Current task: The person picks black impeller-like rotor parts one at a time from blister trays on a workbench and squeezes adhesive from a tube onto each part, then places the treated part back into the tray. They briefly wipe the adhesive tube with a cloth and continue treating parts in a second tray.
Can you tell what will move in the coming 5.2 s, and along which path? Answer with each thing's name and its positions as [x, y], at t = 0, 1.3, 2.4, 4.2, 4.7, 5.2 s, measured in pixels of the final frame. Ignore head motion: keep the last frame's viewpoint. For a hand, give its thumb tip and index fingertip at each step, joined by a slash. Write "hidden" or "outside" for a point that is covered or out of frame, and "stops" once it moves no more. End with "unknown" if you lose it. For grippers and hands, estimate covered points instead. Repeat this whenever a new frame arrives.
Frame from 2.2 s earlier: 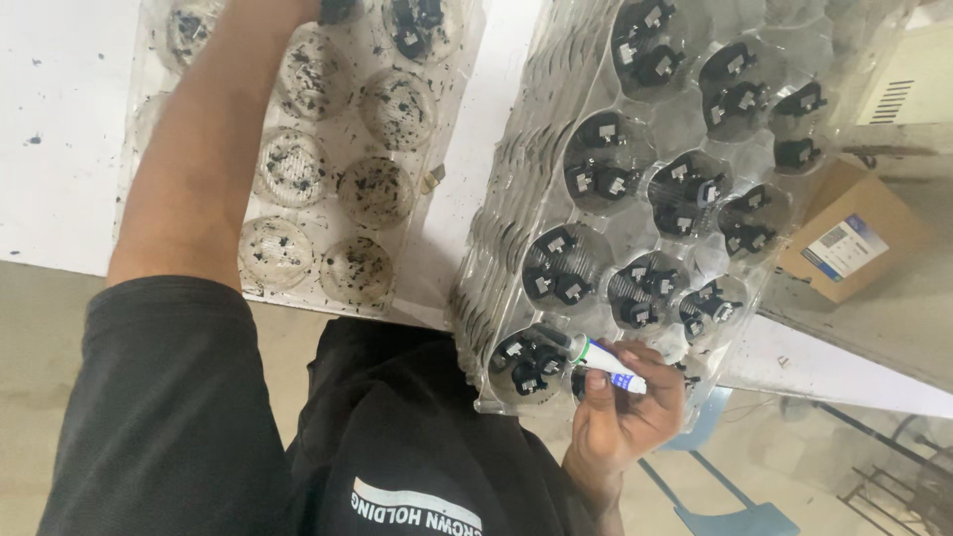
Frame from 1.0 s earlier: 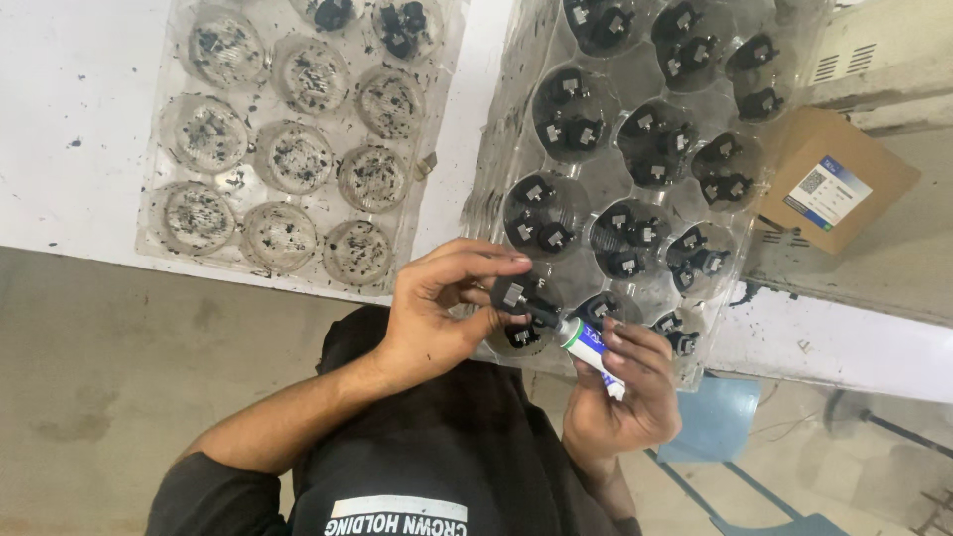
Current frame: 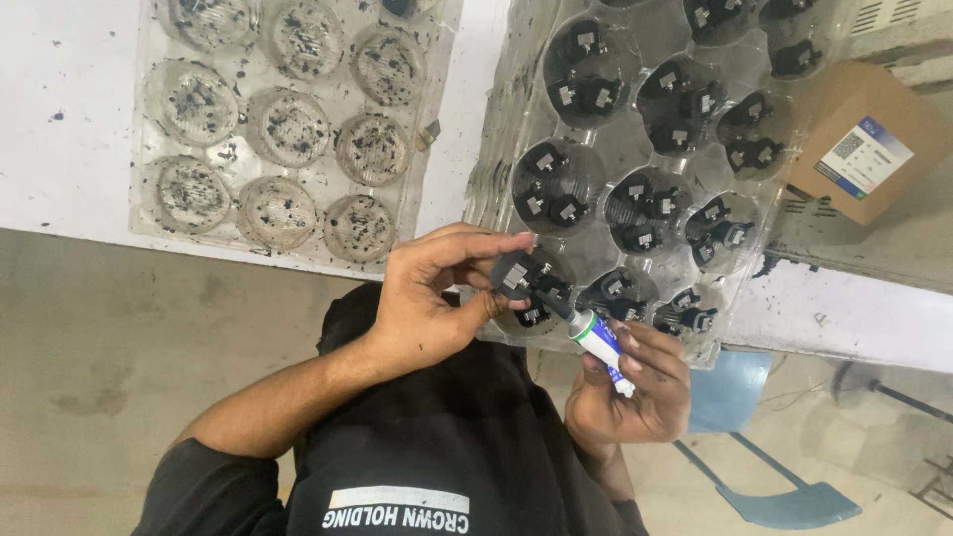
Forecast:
white and blue adhesive tube: [597, 341] [595, 335] [605, 323] [756, 347] [774, 322] [742, 297]
black rotor part with metal tab: [515, 275] [521, 275] [538, 291] hidden hidden hidden
left hand: [493, 293]/[525, 241] [506, 295]/[533, 243] [528, 315]/[542, 262] unknown
right hand: [587, 353]/[627, 362] [590, 340]/[623, 353] [600, 328]/[637, 339] [749, 351]/[782, 359] [770, 328]/[803, 328] [743, 308]/[776, 302]

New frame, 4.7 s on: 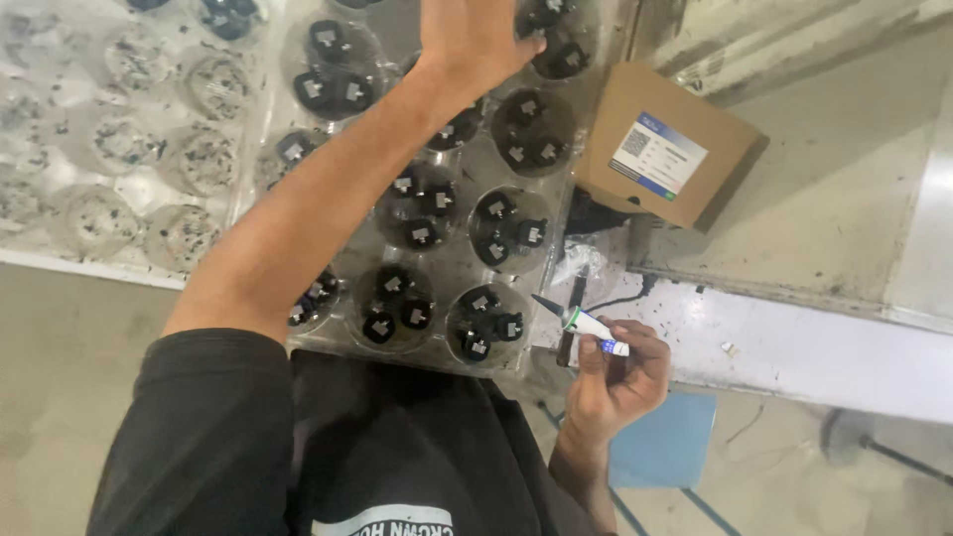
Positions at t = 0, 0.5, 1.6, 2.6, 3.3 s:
white and blue adhesive tube: [591, 328] [540, 297] [355, 276] [295, 285] [302, 289]
black rotor part with metal tab: hidden outside [192, 125] [236, 220] [249, 229]
right hand: [588, 334]/[619, 333] [541, 308]/[570, 301] [339, 284]/[384, 282] [283, 289]/[321, 307] [292, 290]/[325, 309]

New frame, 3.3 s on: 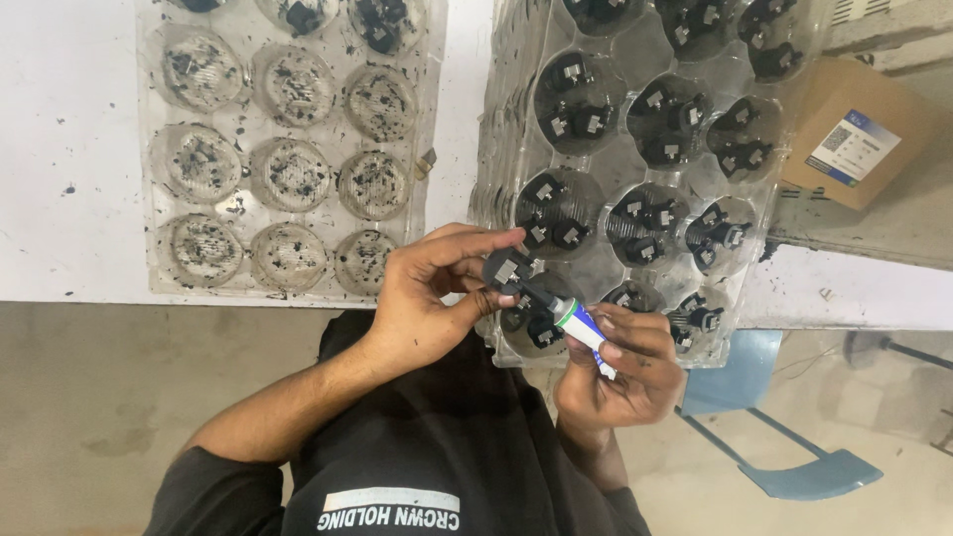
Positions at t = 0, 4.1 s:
white and blue adhesive tube: [582, 328] [654, 315]
left hand: [501, 295]/[519, 237] [136, 39]/[122, 33]
right hand: [572, 329]/[613, 346] [657, 325]/[692, 315]

